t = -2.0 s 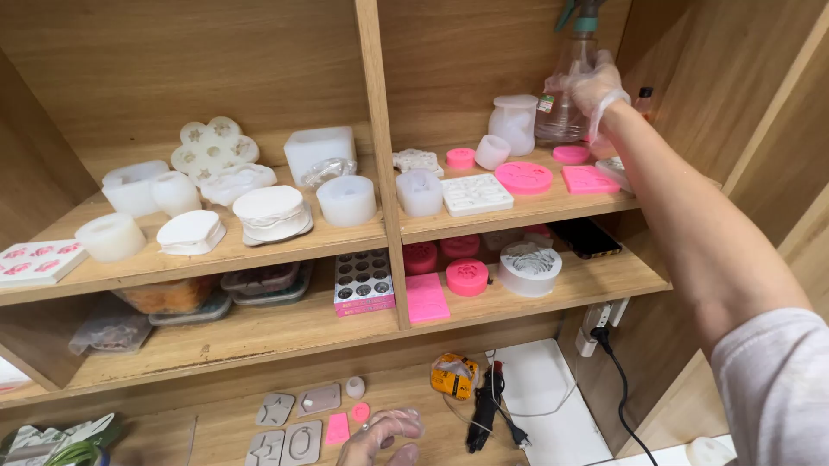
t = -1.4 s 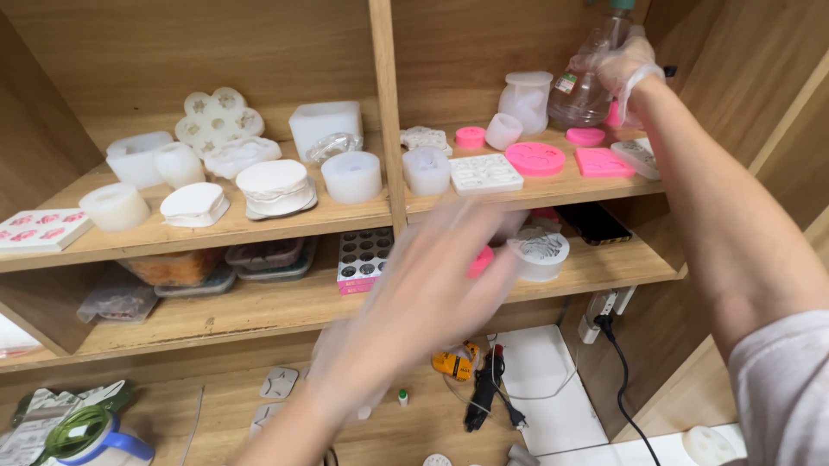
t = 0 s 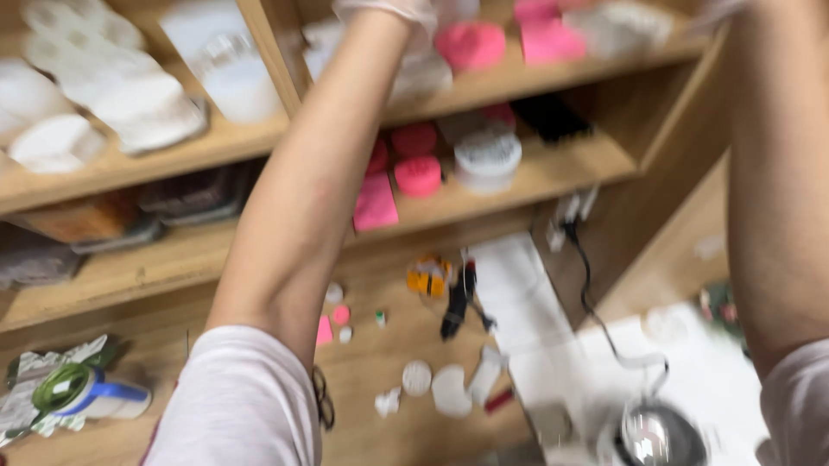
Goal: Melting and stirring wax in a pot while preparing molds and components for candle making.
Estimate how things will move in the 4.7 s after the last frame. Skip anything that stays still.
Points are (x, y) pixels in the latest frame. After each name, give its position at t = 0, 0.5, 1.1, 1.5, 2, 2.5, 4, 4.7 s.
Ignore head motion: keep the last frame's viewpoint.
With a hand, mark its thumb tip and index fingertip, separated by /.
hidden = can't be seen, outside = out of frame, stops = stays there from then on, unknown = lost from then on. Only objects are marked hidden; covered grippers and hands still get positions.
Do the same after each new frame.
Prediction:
clear spray bottle with teal trigger: (675, 121) outside (813, 368) (724, 339) (709, 360) stops
steel melting pot with wire handle: (661, 438) (661, 438) (661, 438) (661, 438) (661, 438) (661, 438) (661, 438) (640, 449)
right hand: (672, 30)/(702, 0) outside (787, 361)/outside (716, 348)/(747, 338) (810, 411)/(815, 411) outside outside outside

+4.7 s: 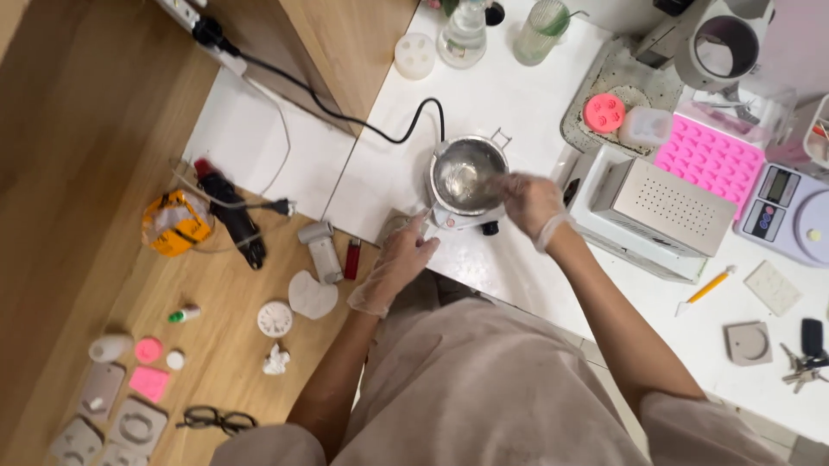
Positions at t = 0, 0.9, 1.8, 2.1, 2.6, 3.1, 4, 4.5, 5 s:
right hand: (494, 186)/(496, 186) (513, 197)/(508, 190) (516, 178)/(531, 189) (498, 187)/(498, 181) (517, 199)/(509, 195) (519, 192)/(512, 186) (519, 191)/(511, 187) (515, 191)/(506, 183) (520, 197)/(513, 188)

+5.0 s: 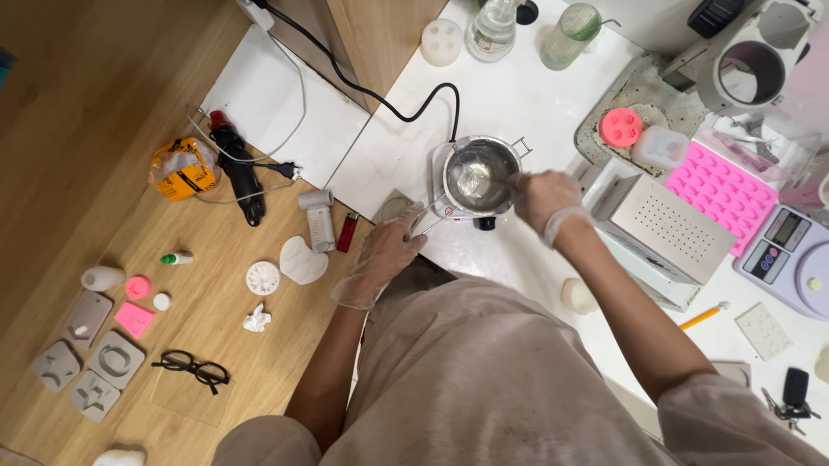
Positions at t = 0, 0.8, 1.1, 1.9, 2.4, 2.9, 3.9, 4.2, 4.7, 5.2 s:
long thin stirring spoon: (506, 185) (510, 176) (511, 186) (510, 189) (510, 184) (513, 177) (526, 171) (522, 200) (525, 206) (530, 213)
left hand: (424, 237)/(422, 209) (422, 236)/(419, 210) (423, 236)/(419, 209) (427, 237)/(421, 222) (428, 238)/(422, 218) (426, 238)/(417, 218) (436, 239)/(417, 217) (453, 234)/(440, 233) (457, 231)/(450, 238) (457, 230)/(451, 241)
right hand: (519, 199)/(513, 189) (523, 200)/(525, 188) (521, 204)/(526, 189) (522, 208)/(526, 195) (524, 199)/(526, 183) (530, 191)/(529, 176) (552, 190)/(547, 188) (539, 224)/(542, 219) (537, 225)/(538, 218) (551, 236)/(548, 228)

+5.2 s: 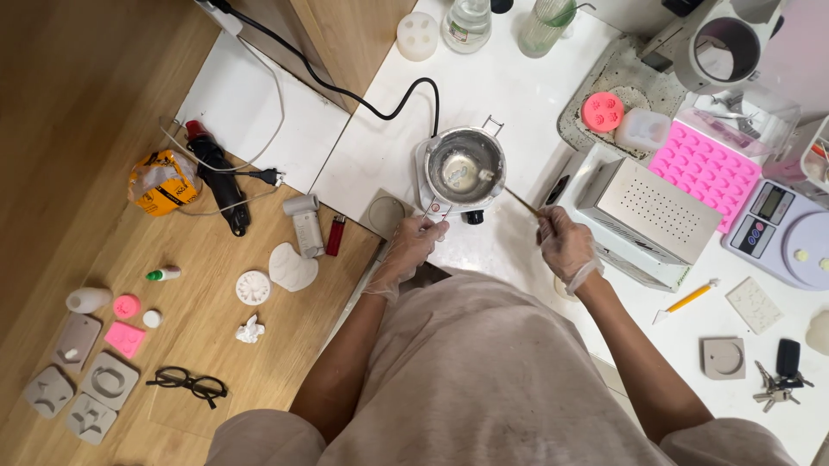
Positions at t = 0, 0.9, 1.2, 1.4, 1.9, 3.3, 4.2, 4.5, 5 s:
long thin stirring spoon: (518, 199) (513, 203) (511, 200) (506, 192) (508, 188) (489, 172) (513, 182) (527, 181) (525, 176)
right hand: (540, 221)/(537, 214) (530, 236)/(524, 216) (526, 235)/(521, 215) (520, 229)/(516, 210) (523, 219)/(517, 203) (498, 175)/(498, 169) (536, 196)/(536, 188) (550, 201)/(552, 187) (551, 186)/(556, 182)

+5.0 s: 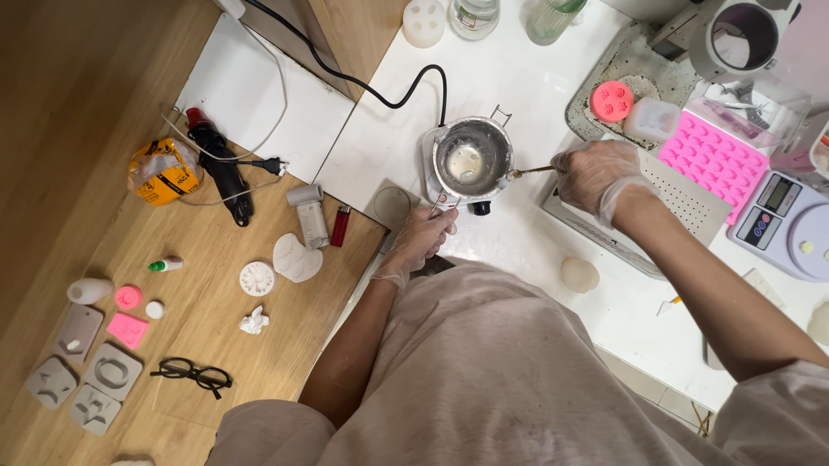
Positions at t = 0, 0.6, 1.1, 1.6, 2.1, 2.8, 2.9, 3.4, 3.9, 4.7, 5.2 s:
long thin stirring spoon: (536, 170) (537, 167) (536, 172) (497, 160) (507, 162) (519, 198) (525, 189) (524, 195) stops
right hand: (563, 180)/(568, 176) (567, 170)/(562, 167) (562, 179)/(557, 174) (516, 176)/(521, 173) (532, 176)/(532, 173) (529, 221)/(527, 215) (537, 215)/(534, 210) (536, 217)/(534, 217) (533, 226)/(533, 225) (527, 227)/(527, 224) (534, 224)/(533, 222)

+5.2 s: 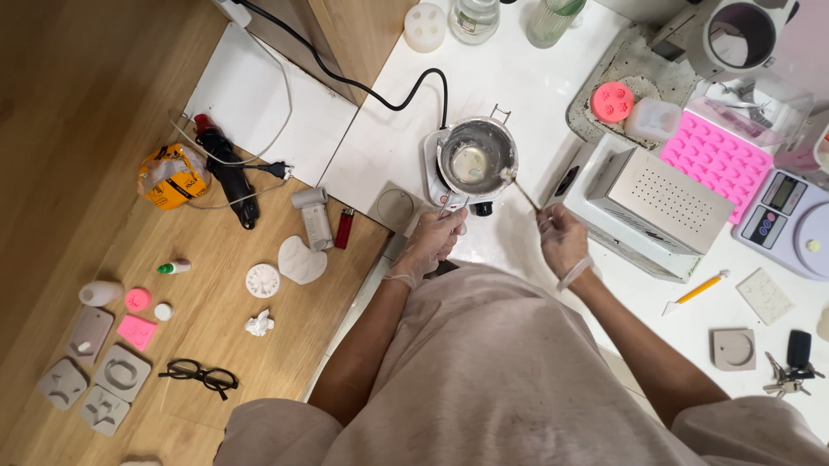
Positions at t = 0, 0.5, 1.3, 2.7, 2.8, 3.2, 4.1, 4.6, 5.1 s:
long thin stirring spoon: (526, 195) (529, 195) (533, 198) (540, 187) (539, 189) (540, 185) (541, 185) (537, 199) (543, 185)
right hand: (537, 219)/(536, 217) (540, 219)/(540, 218) (544, 219)/(546, 219) (551, 209)/(552, 209) (550, 210)/(551, 209) (548, 208)/(549, 207) (550, 208)/(553, 209) (551, 222)/(552, 223) (552, 209)/(555, 209)

